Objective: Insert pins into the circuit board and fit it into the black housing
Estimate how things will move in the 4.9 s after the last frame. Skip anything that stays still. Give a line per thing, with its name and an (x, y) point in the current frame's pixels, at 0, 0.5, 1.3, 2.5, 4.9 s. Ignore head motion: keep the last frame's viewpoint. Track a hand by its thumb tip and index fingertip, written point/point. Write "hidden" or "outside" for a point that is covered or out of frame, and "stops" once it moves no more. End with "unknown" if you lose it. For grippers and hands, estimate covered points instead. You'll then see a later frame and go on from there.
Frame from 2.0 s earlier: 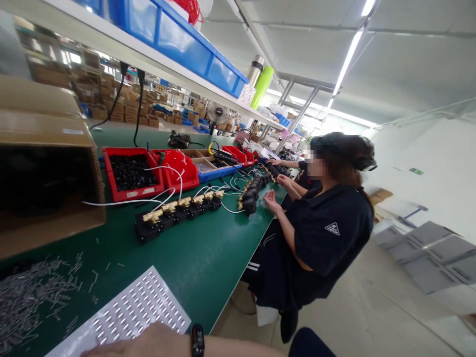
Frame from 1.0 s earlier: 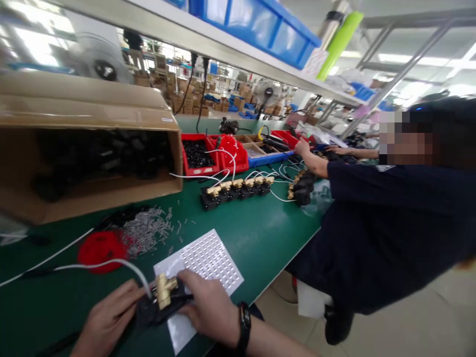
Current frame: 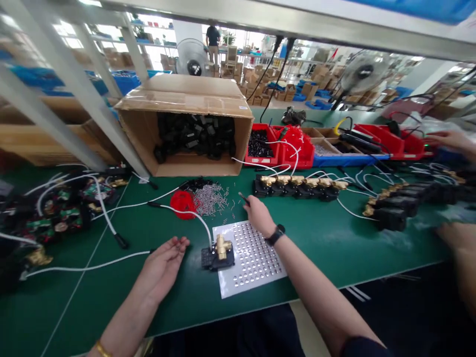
black tweezers: (244, 198) (252, 261) (239, 283) (229, 260) hidden
left hand: (179, 250)/(177, 239) (184, 258)/(188, 254) (192, 270)/(188, 267) (204, 272)/(207, 269) (112, 195)/(109, 192)
right hand: (246, 210)/(244, 210) (239, 262)/(238, 262) (244, 278)/(233, 268) (224, 269)/(223, 243) unknown

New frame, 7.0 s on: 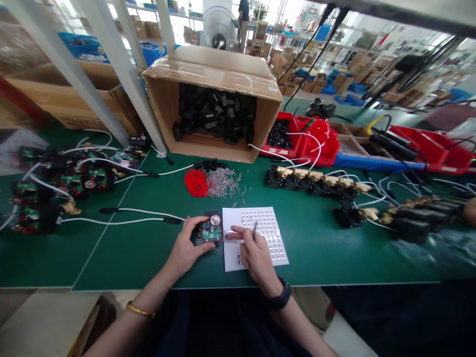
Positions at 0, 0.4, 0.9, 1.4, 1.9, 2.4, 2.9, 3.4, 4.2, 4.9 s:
black valve unit with green circuit board: (209, 230) (227, 284) (227, 285) (227, 285) (217, 232) (219, 232) (219, 230) stops
black tweezers: (254, 231) (275, 257) (272, 261) (272, 262) (272, 248) (252, 232) stops
left hand: (215, 243)/(206, 218) (227, 319)/(238, 275) (226, 316)/(243, 255) (225, 312)/(243, 256) (226, 250)/(214, 218) (227, 247)/(217, 218) (227, 246)/(217, 216) (227, 246)/(217, 216) (226, 245)/(216, 215) (224, 241)/(212, 221)
right hand: (247, 228)/(235, 229) (262, 250)/(259, 255) (254, 254)/(254, 260) (255, 255)/(254, 261) (263, 243)/(262, 243) (243, 229)/(245, 230) (239, 228)/(242, 230) (239, 228)/(241, 229) (238, 227)/(241, 229) (237, 223)/(239, 225)

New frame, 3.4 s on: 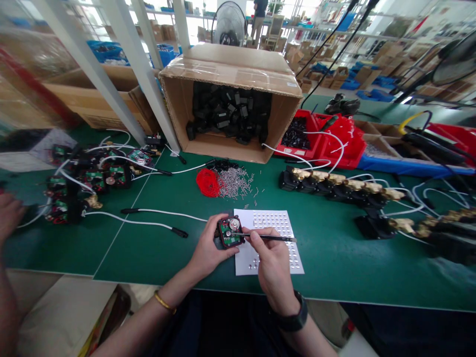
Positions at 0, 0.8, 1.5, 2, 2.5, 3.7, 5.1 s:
black valve unit with green circuit board: (231, 232) (230, 231) (230, 229) (228, 223) hidden (265, 245) (230, 238)
black tweezers: (266, 237) (265, 236) (267, 234) (293, 168) hidden hidden hidden
black plastic housing cover: hidden hidden hidden hidden (249, 151) (275, 243) (232, 234)
left hand: (238, 249)/(228, 217) (238, 248)/(227, 216) (235, 243)/(224, 222) (228, 238)/(227, 225) unknown
right hand: (252, 232)/(254, 233) (252, 231)/(254, 232) (250, 227)/(252, 229) (265, 170)/(261, 165) (256, 148)/(256, 155) (280, 234)/(268, 225) unknown

